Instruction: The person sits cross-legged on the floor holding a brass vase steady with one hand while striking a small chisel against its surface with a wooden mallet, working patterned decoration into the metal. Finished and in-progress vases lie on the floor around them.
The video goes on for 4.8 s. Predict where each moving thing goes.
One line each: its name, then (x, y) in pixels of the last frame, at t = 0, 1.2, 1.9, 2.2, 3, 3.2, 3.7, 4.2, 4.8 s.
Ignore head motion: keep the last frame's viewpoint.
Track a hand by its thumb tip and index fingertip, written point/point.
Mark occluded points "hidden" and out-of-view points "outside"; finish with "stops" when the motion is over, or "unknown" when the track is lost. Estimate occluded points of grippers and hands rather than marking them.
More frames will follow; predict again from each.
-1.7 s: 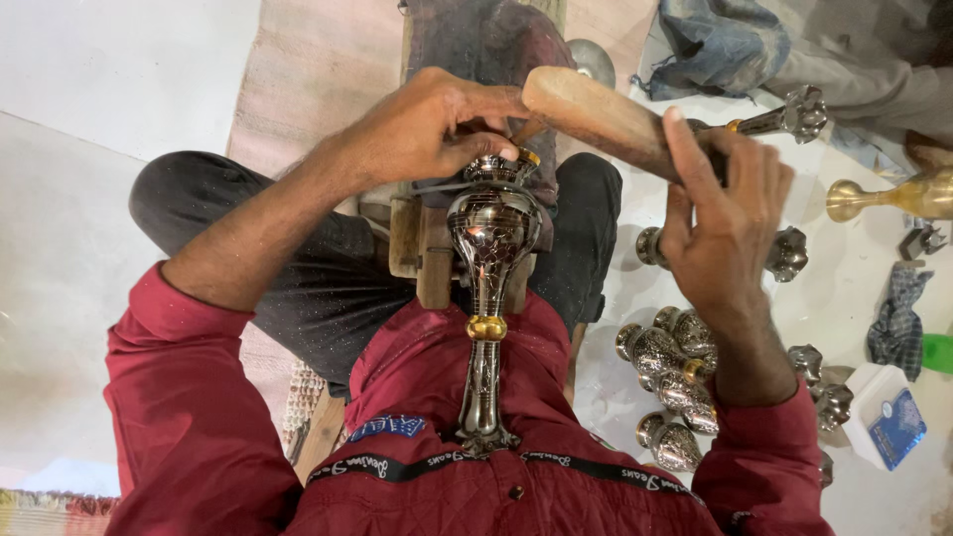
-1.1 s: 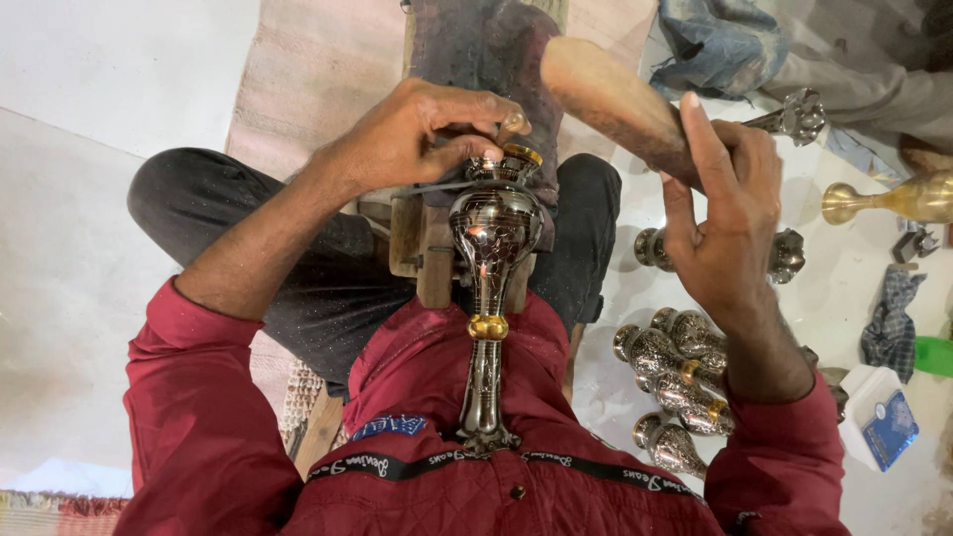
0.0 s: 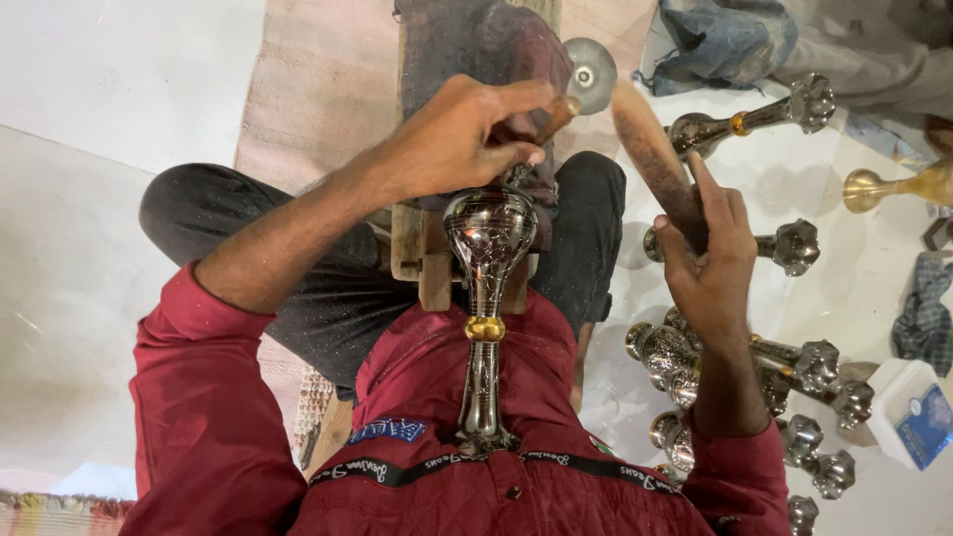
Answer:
flat wooden mallet stick: (661, 171) (699, 138) (689, 149) (721, 131) (654, 156) (660, 131) (646, 120) (685, 98) (660, 115)
small chisel: (546, 127) (559, 133) (561, 132) (562, 135) (526, 132) (516, 129) (510, 126) (517, 122) (521, 125)
left hand: (544, 156)/(561, 107) (534, 150)/(579, 107) (533, 150)/(578, 111) (539, 150)/(581, 112) (513, 162)/(543, 107) (504, 155)/(525, 104) (498, 151)/(517, 105) (499, 150)/(530, 97) (503, 150)/(536, 94)
right hand: (661, 220)/(695, 156) (686, 191)/(717, 130) (685, 192)/(709, 135) (685, 194)/(732, 139) (664, 205)/(686, 144) (676, 182)/(702, 121) (678, 162)/(668, 99) (667, 158)/(708, 95) (667, 154)/(698, 91)

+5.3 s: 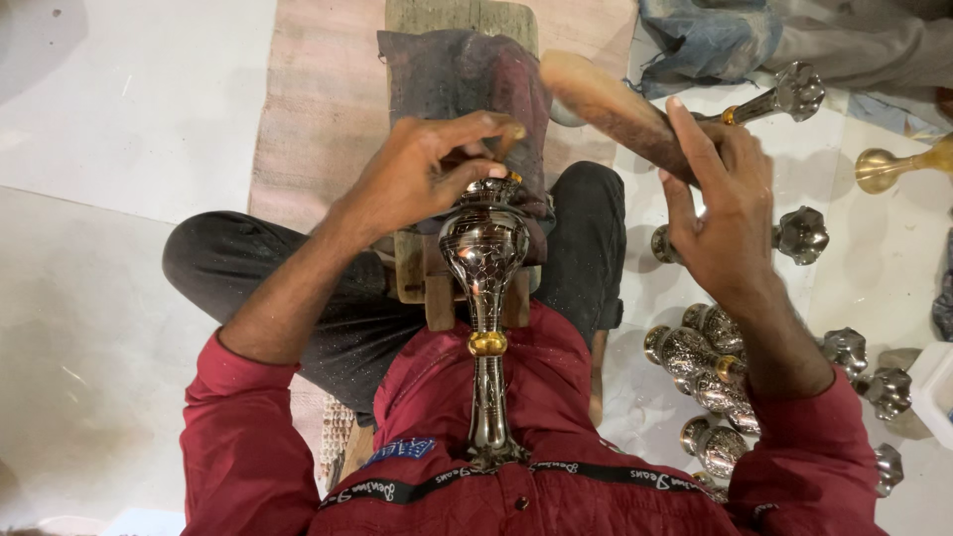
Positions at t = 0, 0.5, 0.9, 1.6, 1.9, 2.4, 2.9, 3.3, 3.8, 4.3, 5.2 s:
flat wooden mallet stick: (643, 128) (629, 116) (637, 120) (641, 119) (668, 107) (638, 121) (603, 106) (570, 87) (570, 89) (586, 99) (591, 106)
small chisel: (505, 147) (498, 149) (504, 148) (507, 146) (509, 145) (510, 149) (463, 147) (457, 147) (460, 146) (452, 155) (441, 158)
left hand: (492, 172)/(510, 125) (497, 171)/(504, 120) (496, 170)/(512, 121) (500, 169)/(518, 123) (495, 172)/(517, 128) (497, 173)/(521, 130) (472, 175)/(469, 134) (467, 176)/(462, 137) (466, 175)/(467, 137) (468, 173)/(470, 158) (456, 169)/(451, 139)
right hand: (664, 174)/(678, 112) (682, 140)/(655, 96) (679, 153)/(665, 95) (691, 147)/(667, 96) (673, 150)/(696, 71) (681, 166)/(675, 110) (660, 146)/(635, 78) (648, 117)/(598, 72) (652, 120)/(603, 77) (661, 130)/(600, 82) (638, 131)/(587, 81)

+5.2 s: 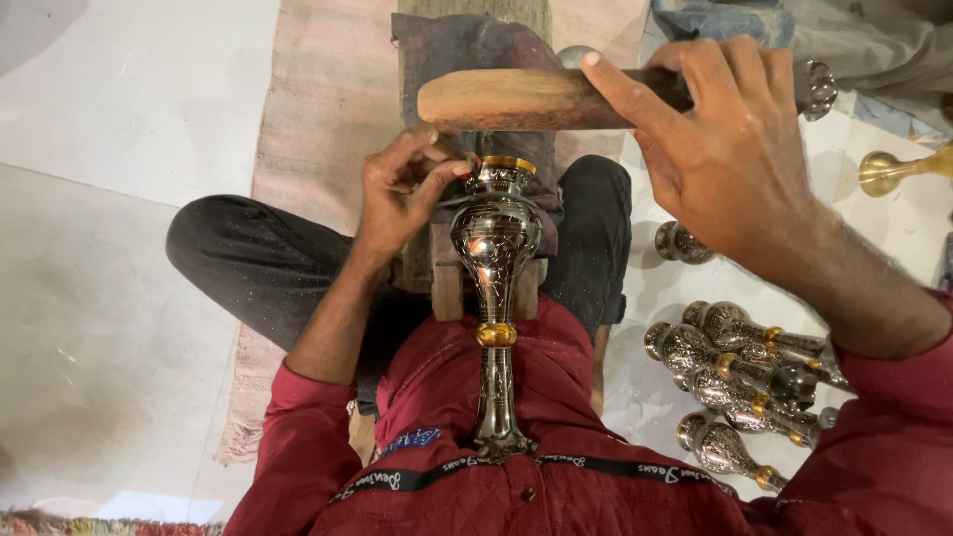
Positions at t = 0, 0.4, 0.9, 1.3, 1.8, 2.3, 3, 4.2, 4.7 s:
engraved dark metal vase with gold bands: (496, 293) (496, 293) (496, 293) (496, 293) (496, 293) (496, 293) (496, 293) (479, 293) (492, 273)
flat wooden mallet stick: (603, 98) (549, 47) (605, 53) (603, 55) (567, 58) (597, 61) (599, 107) (624, 239) (634, 246)
small chisel: (447, 147) (452, 138) (449, 146) (448, 148) (454, 140) (451, 150) (415, 134) (409, 184) (409, 160)
left hand: (462, 159)/(457, 129) (460, 160)/(446, 128) (462, 163)/(455, 124) (463, 162)/(455, 118) (464, 162)/(462, 136) (462, 163)/(464, 132) (435, 147)/(423, 110) (426, 194)/(410, 194) (425, 180)/(419, 179)
right hand: (649, 125)/(601, 72) (618, 84)/(561, 33) (631, 76)/(563, 48) (640, 78)/(563, 44) (661, 86)/(576, 53) (666, 87)/(581, 56) (659, 144)/(623, 76) (614, 239)/(614, 229) (501, 314)/(463, 311)

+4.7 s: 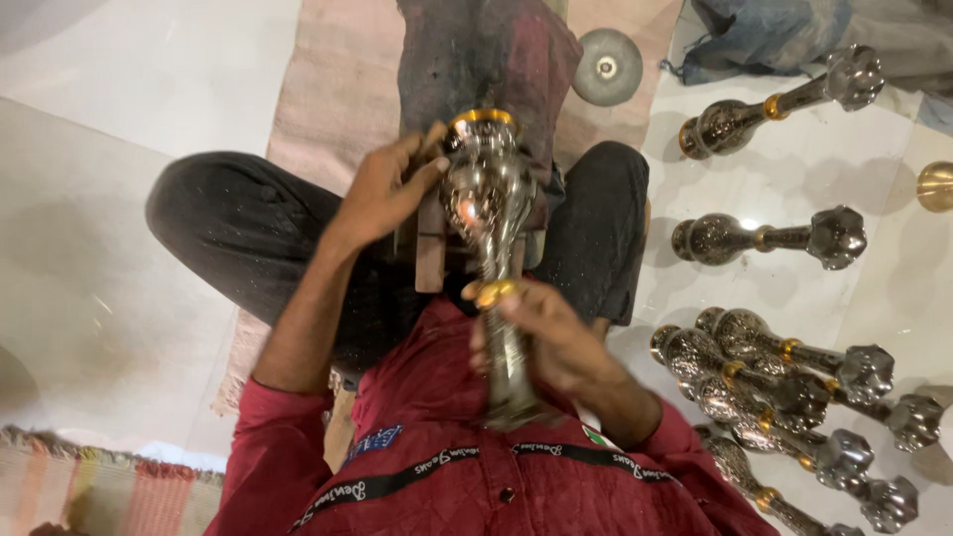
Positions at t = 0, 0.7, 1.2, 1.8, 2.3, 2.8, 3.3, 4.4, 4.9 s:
engraved dark metal vase with gold bands: (494, 256) (674, 177) (581, 89) (486, 122) (496, 152) (497, 158) (490, 162) (479, 167) (479, 167)
flat wooden mallet stick: (645, 246) (645, 246) (645, 246) (645, 246) hidden hidden hidden (646, 286) (666, 244)
small chisel: (430, 141) (443, 161) (460, 207) (445, 178) (459, 214) (464, 245) (412, 214) (444, 79) (537, 89)
gray cord loop: hidden (491, 168) (484, 191) (477, 184) (491, 202) (490, 213) (479, 216) (471, 217) (471, 217)
left hand: (444, 163)/(440, 162) (457, 171)/(442, 162) (466, 185)/(463, 168) (470, 188)/(447, 185) (463, 210)/(471, 194) (477, 236)/(477, 209) (427, 205)/(431, 199) (464, 121)/(467, 80) (529, 125)/(539, 104)
right hand: (504, 302)/(469, 296) (724, 222)/(656, 207) (509, 97)/(554, 31) (469, 143)/(478, 144) (510, 215)/(520, 179) (529, 224)/(516, 195) (517, 236)/(506, 207) (639, 299)/(640, 304) (627, 276)/(647, 247)

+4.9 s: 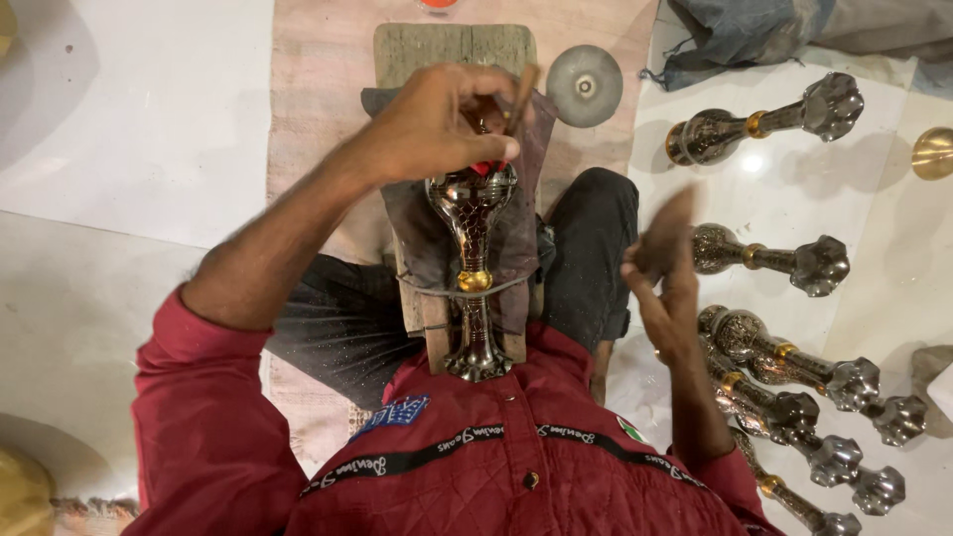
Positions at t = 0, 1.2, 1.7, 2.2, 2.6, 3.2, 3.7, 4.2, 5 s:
flat wooden mallet stick: (663, 243) (561, 215) (567, 212) (658, 144) (655, 134) (664, 132) (699, 102) (691, 107) (685, 118)
small chisel: (518, 109) (533, 114) (542, 123) (545, 124) (547, 119) (547, 116) (552, 115) (548, 111) (548, 106)
left hand: (514, 146)/(522, 123) (515, 150)/(529, 130) (512, 160)/(544, 133) (514, 156)/(546, 133) (516, 155)/(546, 119) (517, 151)/(554, 124) (521, 154)/(556, 125) (519, 151)/(557, 117) (525, 151)/(566, 108)
right hand: (628, 269)/(645, 237) (577, 266)/(591, 222) (585, 261)/(590, 208) (629, 221)/(650, 161) (641, 201)/(665, 138) (653, 202)/(678, 137) (663, 188)/(694, 113) (671, 188)/(701, 115) (700, 171)/(714, 102)

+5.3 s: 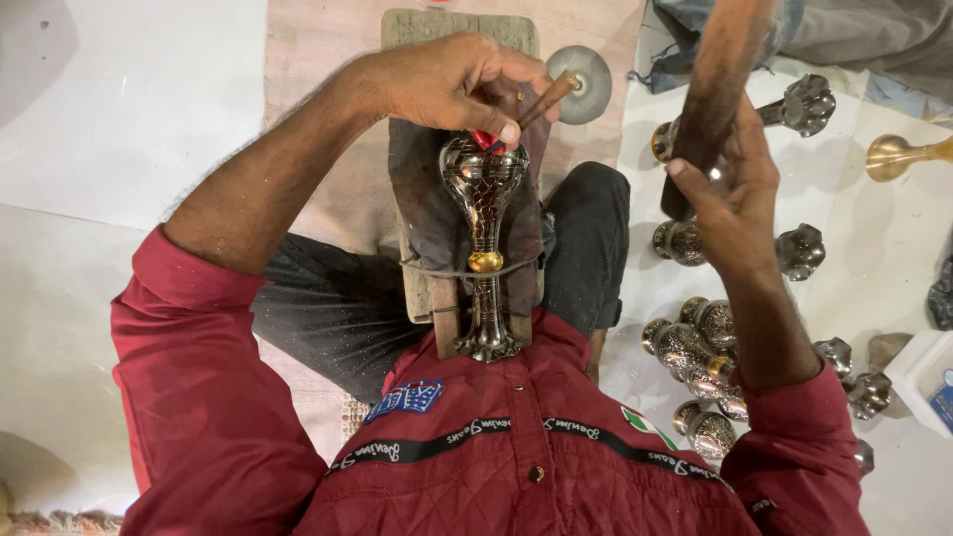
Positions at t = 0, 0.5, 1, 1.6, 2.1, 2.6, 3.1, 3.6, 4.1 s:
flat wooden mallet stick: (715, 92) (696, 99) (692, 93) (670, 103) (660, 85) (653, 118) (660, 150) (611, 156) (633, 116)
small chisel: (541, 106) (542, 102) (535, 107) (523, 108) (514, 108) (504, 96) (571, 88) (535, 112) (526, 108)
left hand: (518, 145)/(561, 112) (518, 144)/(552, 110) (510, 146)/(548, 115) (509, 146)/(546, 106) (493, 139)/(536, 103) (492, 139)/(517, 106) (555, 133)/(571, 91) (514, 149)/(527, 121) (512, 143)/(520, 115)
right hand: (674, 169)/(707, 94) (683, 164)/(720, 81) (691, 156)/(730, 73) (713, 161)/(712, 91) (718, 133)/(707, 56) (711, 158)/(680, 92) (644, 210)/(659, 169) (604, 209)/(616, 156) (609, 177)/(624, 115)

